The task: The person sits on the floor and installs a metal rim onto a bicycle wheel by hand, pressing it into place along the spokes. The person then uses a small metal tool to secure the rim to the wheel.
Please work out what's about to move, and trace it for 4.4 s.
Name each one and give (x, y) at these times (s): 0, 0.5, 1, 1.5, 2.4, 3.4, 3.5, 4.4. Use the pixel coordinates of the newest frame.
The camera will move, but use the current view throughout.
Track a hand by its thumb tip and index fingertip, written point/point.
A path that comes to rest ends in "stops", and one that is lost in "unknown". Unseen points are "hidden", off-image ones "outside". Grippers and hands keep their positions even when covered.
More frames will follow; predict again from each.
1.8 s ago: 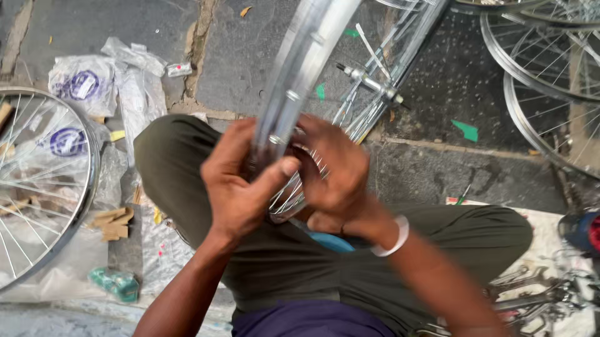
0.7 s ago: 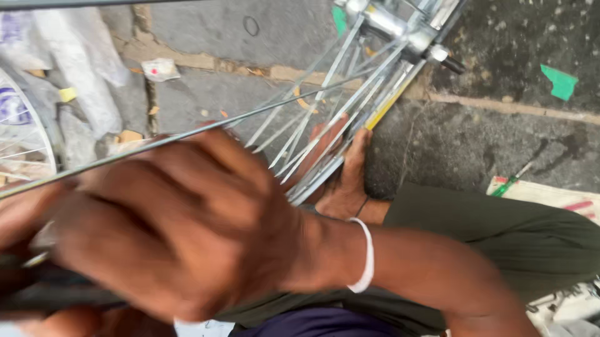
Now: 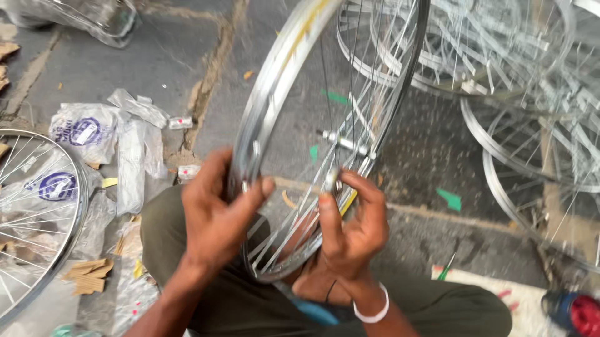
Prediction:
silver spoked bicycle wheel: (339, 139) (333, 143) (328, 133) (324, 132) (352, 153) (347, 151) (344, 153) (339, 144)
small round metal spoke key: (332, 181) (299, 208) hidden hidden hidden hidden hidden (317, 220)
left hand: (270, 182)/(256, 157) (277, 236)/(257, 205) (286, 242)/(267, 207) (290, 236)/(280, 202) (308, 251)/(292, 198) (277, 241)/(261, 202) (281, 246)/(266, 199) (291, 246)/(274, 194)
right hand: (326, 192)/(345, 174) (291, 223)/(280, 191) (292, 208)/(299, 183) (307, 210)/(312, 174) (299, 218)/(325, 183) (277, 218)/(275, 194) (275, 205)/(287, 184) (268, 238)/(295, 217)

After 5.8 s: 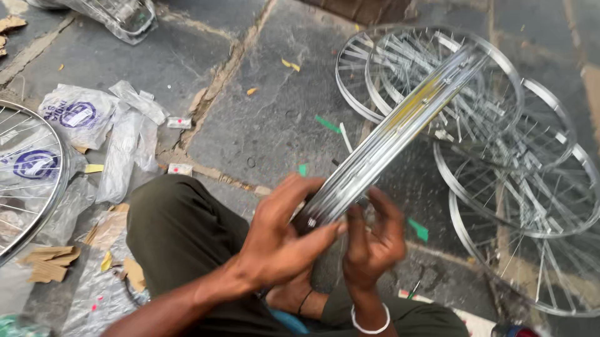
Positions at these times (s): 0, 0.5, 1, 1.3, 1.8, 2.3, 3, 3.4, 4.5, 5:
silver spoked bicycle wheel: (380, 154) (363, 167) (371, 181) (368, 170) (406, 212) (387, 210) (382, 201) (373, 201) (361, 199) (350, 182)
small round metal spoke key: (366, 213) (365, 209) (364, 205) (364, 202) (413, 198) (424, 210) (409, 193) (405, 193) hidden (386, 191)
left hand: (338, 228)/(327, 185) (311, 251)/(301, 220) (317, 267)/(318, 228) (329, 235)/(323, 187) (390, 216)/(388, 220) (368, 239)/(367, 200) (370, 193)/(338, 191) (342, 183)/(336, 195) (337, 179)/(328, 193) (358, 128)/(356, 131)
right hand: (351, 211)/(363, 196) (318, 241)/(309, 213) (302, 260)/(331, 231) (371, 216)/(375, 210) (429, 196)/(418, 195) (436, 207)/(429, 212) (425, 196)/(413, 193) (420, 198)/(408, 196) (410, 198)/(403, 194) (396, 192)/(388, 193)

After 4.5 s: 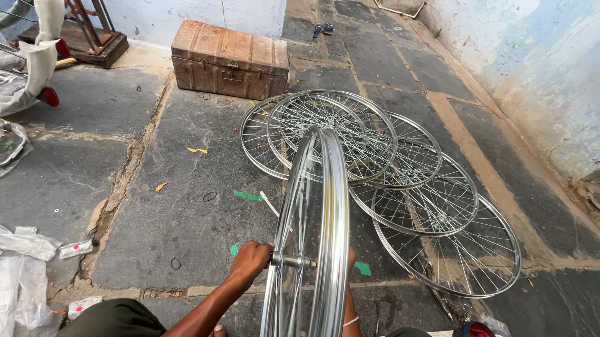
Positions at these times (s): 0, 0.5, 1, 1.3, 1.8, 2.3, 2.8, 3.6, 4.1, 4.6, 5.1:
silver spoked bicycle wheel: (300, 257) (289, 250) (307, 154) (296, 127) (284, 132) (300, 137) stops
silver spoked bicycle wheel: outside outside outside outside outside outside outside (113, 211) (196, 140) (274, 245) (289, 253)
small round metal spoke key: hidden (320, 239) (370, 225) (395, 251) (404, 272) (411, 288) (364, 262) (343, 252) (356, 247) (355, 244) (323, 278)
left hand: (270, 246)/(266, 264) (260, 212)/(264, 208) (334, 226)/(288, 190) (320, 149)/(315, 136) (329, 182)/(333, 168) (216, 259)/(212, 244) (265, 336)/(260, 324) (249, 281)/(247, 274) (222, 157)/(224, 165) (238, 164)/(242, 181) (278, 197)/(277, 212)
right hand: (344, 237)/(337, 236) (329, 238)/(322, 241) (385, 225)/(373, 229) (415, 256)/(397, 254) (411, 293)/(396, 297) (411, 280)/(395, 287) (368, 253)/(362, 259) (352, 245)/(343, 253) (368, 242)/(360, 246) (361, 243)/(354, 246) (326, 275)/(323, 283)

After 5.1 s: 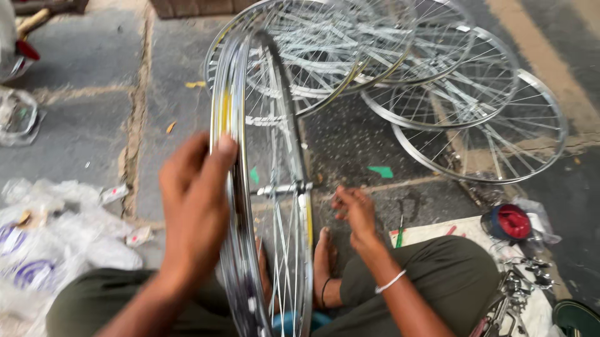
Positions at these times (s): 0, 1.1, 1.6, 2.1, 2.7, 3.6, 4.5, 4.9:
silver spoked bicycle wheel: (267, 189) (265, 168) (263, 169) (256, 166) (263, 167) (303, 155) (317, 152) (316, 155)
small round metal spoke key: (338, 195) (330, 224) (336, 234) (347, 232) (316, 231) hidden (412, 241) (421, 290)
left hand: (227, 140)/(239, 153) (224, 243)/(233, 232) (252, 243)/(230, 225) (243, 249)/(217, 230) (242, 240)/(198, 208) (293, 215)/(272, 163) (300, 213)/(268, 156) (299, 211)/(259, 152)
right hand: (341, 192)/(339, 199) (345, 223)/(331, 225) (348, 234)/(334, 236) (361, 232)/(347, 235) (329, 228)/(317, 232) (317, 236)/(324, 237) (403, 237)/(417, 239) (412, 293)/(411, 286)

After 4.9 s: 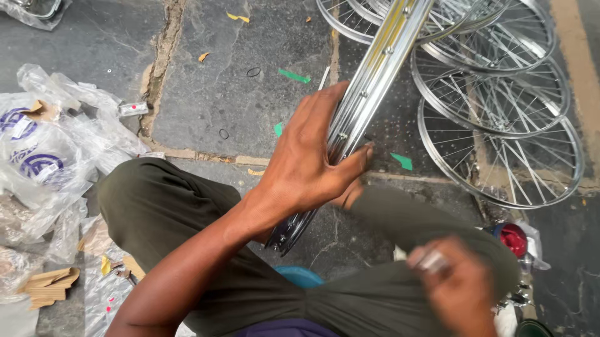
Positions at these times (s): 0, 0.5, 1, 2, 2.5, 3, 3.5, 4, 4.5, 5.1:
silver spoked bicycle wheel: (352, 117) (345, 121) (346, 110) (321, 113) (307, 117) (305, 99) (307, 100) (316, 103) stops
small round metal spoke key: (431, 262) (347, 171) (343, 177) (263, 166) (230, 182) (237, 172) (237, 178) (242, 175) (242, 172) (258, 163)
left hand: (364, 151)/(344, 79) (284, 233)/(258, 194) (275, 164)/(253, 145) (218, 188)/(215, 161) (201, 188)/(202, 170) (208, 175)/(215, 172) (214, 174)/(220, 168) (219, 172)/(224, 169) (220, 175)/(221, 173) (220, 169)/(223, 188)
right hand: (421, 263)/(423, 257) (349, 159)/(347, 162) (349, 171)/(346, 176) (251, 184)/(268, 156) (236, 193)/(234, 170) (238, 190)/(234, 164) (238, 195)/(239, 168) (246, 183)/(241, 165) (244, 186)/(245, 160) (255, 179)/(265, 153)

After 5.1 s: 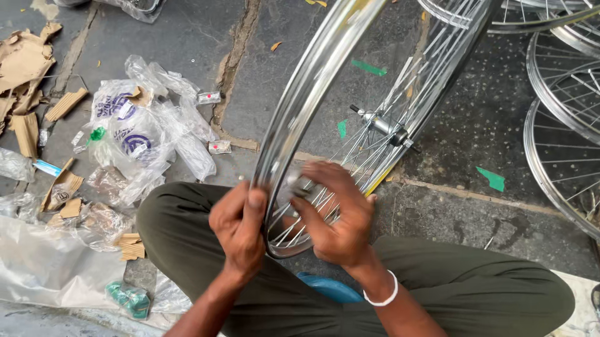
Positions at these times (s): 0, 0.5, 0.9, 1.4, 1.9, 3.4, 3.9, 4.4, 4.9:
silver spoked bicycle wheel: (377, 122) (362, 123) (366, 126) (367, 128) (360, 128) (362, 122) (364, 123) (356, 121) (354, 130)
small round metal spoke key: (298, 185) (271, 204) (272, 199) (269, 205) (313, 183) (274, 208) (269, 207) (269, 192) (244, 184)
left hand: (257, 189)/(263, 204) (246, 209)/(251, 200) (246, 207)/(252, 199) (243, 205)/(246, 199) (244, 187)/(256, 205) (247, 212)/(255, 206) (245, 207)/(253, 202) (226, 178)/(233, 191) (221, 179)/(233, 181)
right hand: (293, 203)/(306, 176) (280, 213)/(276, 185) (268, 224)/(269, 195) (274, 214)/(271, 186) (299, 199)/(318, 176) (276, 220)/(278, 199) (276, 229)/(270, 200) (273, 208)/(278, 190) (250, 194)/(244, 170)

